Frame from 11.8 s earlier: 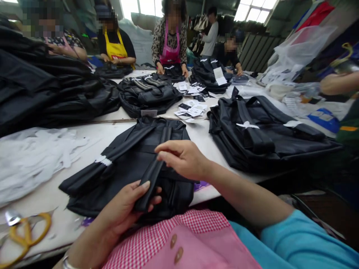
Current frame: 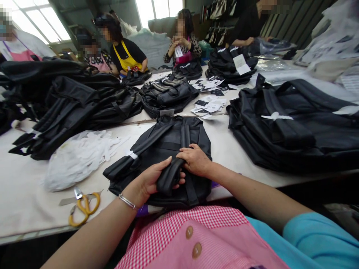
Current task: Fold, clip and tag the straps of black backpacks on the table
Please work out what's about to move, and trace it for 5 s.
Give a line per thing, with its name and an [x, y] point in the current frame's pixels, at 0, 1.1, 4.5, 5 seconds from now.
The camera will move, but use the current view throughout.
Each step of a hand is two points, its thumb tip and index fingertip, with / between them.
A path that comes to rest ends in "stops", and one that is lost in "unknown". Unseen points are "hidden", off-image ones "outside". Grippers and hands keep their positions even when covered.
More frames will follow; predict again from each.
black backpack: [164, 158] [158, 160] [154, 155] [157, 157]
left hand: [171, 158]/[183, 168] [181, 167]/[182, 171] [163, 178]/[168, 178] unknown
right hand: [181, 163]/[177, 159] [183, 167]/[175, 160] [129, 143]/[129, 144] [132, 144]/[136, 143]

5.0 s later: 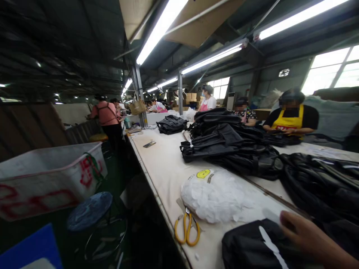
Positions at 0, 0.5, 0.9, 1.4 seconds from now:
white strap clip strip: [271, 216] outside hidden hidden

